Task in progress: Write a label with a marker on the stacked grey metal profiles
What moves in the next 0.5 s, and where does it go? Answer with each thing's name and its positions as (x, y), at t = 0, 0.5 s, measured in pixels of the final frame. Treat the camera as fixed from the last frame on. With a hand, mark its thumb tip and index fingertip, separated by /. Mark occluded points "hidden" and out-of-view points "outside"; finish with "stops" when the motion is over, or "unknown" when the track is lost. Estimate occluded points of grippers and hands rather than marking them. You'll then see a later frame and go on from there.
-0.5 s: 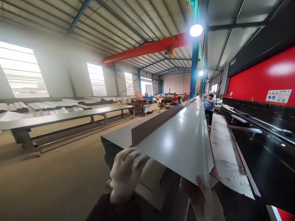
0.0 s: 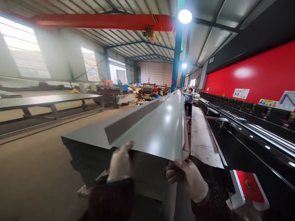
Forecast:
long grey bent metal profile: (161, 123) (172, 123)
right hand: (177, 159)/(171, 163) (195, 161)/(189, 169)

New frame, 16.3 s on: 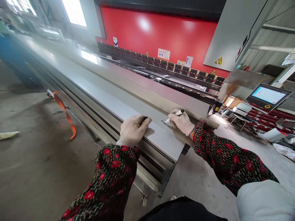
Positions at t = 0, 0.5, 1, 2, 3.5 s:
white and black marker pen: (175, 116) (176, 114) (178, 114) hidden (189, 115)

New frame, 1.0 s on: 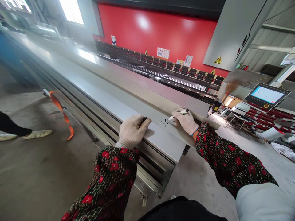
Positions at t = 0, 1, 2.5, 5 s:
white and black marker pen: (178, 114) hidden (190, 116) outside
black marker cap: (144, 120) (144, 120) (143, 120) outside
left hand: (148, 119)/(145, 126) (148, 120)/(144, 127) (148, 120)/(143, 128) outside

